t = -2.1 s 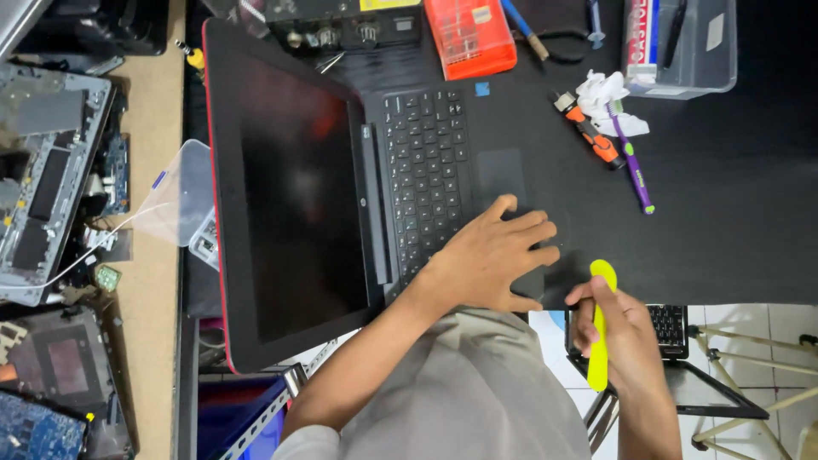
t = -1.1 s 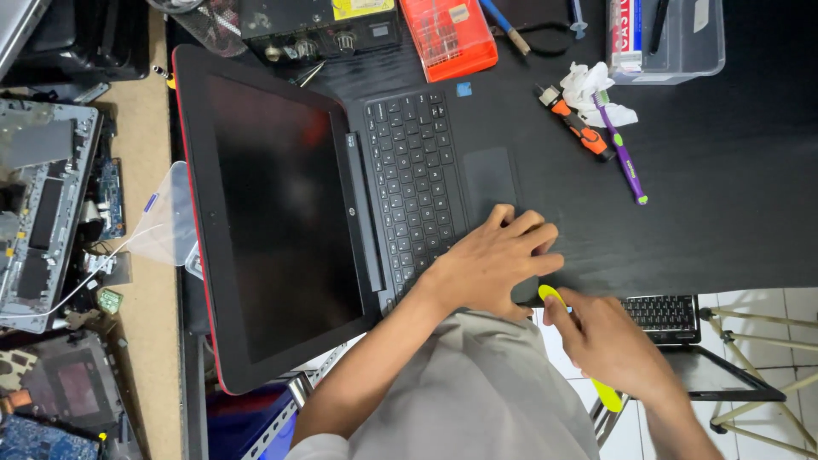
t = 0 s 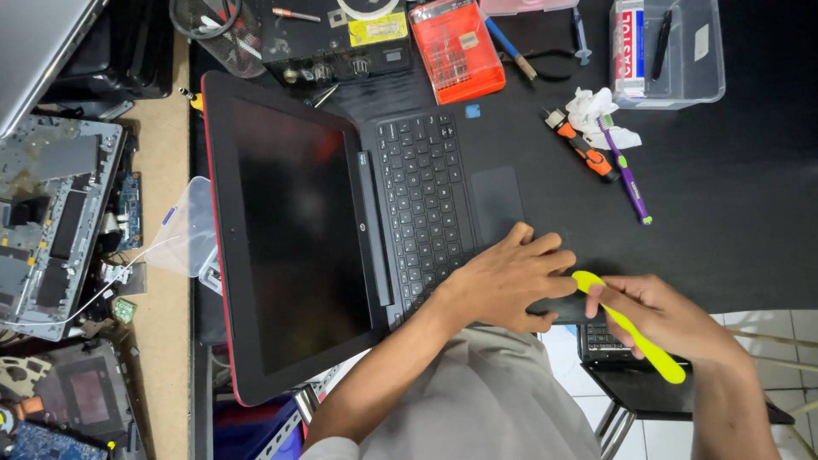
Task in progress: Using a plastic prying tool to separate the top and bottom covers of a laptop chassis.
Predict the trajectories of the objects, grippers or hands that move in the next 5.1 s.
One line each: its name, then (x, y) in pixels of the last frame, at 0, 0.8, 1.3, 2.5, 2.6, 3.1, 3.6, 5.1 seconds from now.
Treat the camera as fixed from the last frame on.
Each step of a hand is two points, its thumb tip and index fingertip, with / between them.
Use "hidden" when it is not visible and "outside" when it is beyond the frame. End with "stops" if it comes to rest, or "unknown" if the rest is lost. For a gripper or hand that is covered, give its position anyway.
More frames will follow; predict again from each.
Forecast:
yellow plastic prying tool: (629, 327) (509, 377) (476, 387) (471, 399) (469, 398) (465, 397) (455, 382) (465, 379)
left hand: (554, 315)/(557, 291) (602, 324)/(566, 281) (526, 299)/(562, 287) (545, 292)/(590, 271) (544, 291)/(587, 275) (535, 275)/(552, 290) (538, 282)/(564, 293) (556, 280)/(584, 288)
right hand: (594, 289)/(593, 324) (486, 343)/(483, 372) (448, 344)/(441, 370) (438, 349)/(428, 374) (438, 352)/(437, 386) (444, 361)/(440, 373) (435, 343)/(433, 360) (447, 362)/(462, 366)

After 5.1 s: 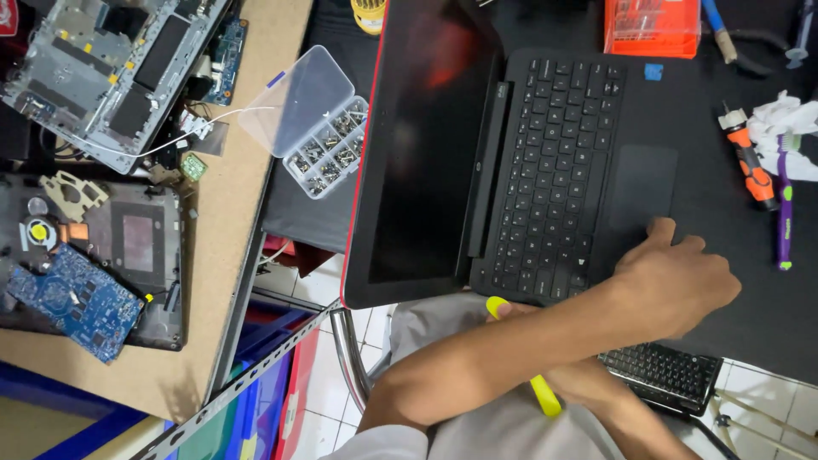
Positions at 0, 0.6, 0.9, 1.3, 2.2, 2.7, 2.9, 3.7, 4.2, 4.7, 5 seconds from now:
yellow plastic prying tool: (524, 356) (527, 365) (516, 354) (507, 353) (502, 348) (503, 348) (509, 349) (532, 363) (523, 349) (524, 359) (529, 362)
left hand: (661, 291)/(689, 310) (639, 285)/(683, 298) (667, 287)/(701, 305) (648, 297)/(698, 322) (649, 296)/(694, 310) (634, 287)/(681, 311) (658, 291)/(707, 315) (656, 256)/(702, 274) (667, 279)/(688, 300) (510, 385)/(501, 366) (475, 297)/(451, 289)
right hand: (509, 334)/(523, 342) (523, 349)/(505, 363) (505, 346)/(493, 361) (484, 313)/(475, 339) (486, 299)/(480, 325) (476, 297)/(469, 323) (479, 303)/(471, 331) (548, 332)/(537, 356) (513, 319)/(495, 357) (511, 298)/(493, 338) (517, 327)/(492, 333)

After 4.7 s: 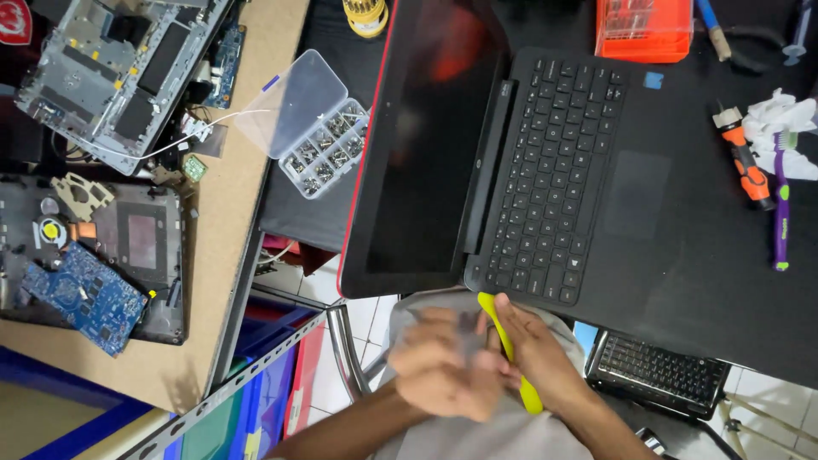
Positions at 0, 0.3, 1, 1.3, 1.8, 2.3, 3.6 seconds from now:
yellow plastic prying tool: (511, 353) (515, 356) (514, 359) (507, 360) (486, 356) (492, 351) (644, 253)
left hand: (492, 377)/(482, 359) (462, 291)/(439, 283) (459, 278)/(465, 288) (460, 277)/(466, 291) (461, 279)/(461, 302) (458, 277)/(461, 299) (440, 272)/(432, 250)
right hand: (498, 292)/(482, 333) (504, 321)/(480, 327) (491, 311)/(478, 321) (489, 311)/(478, 327) (477, 304)/(464, 320) (473, 298)/(471, 313) (611, 255)/(594, 268)

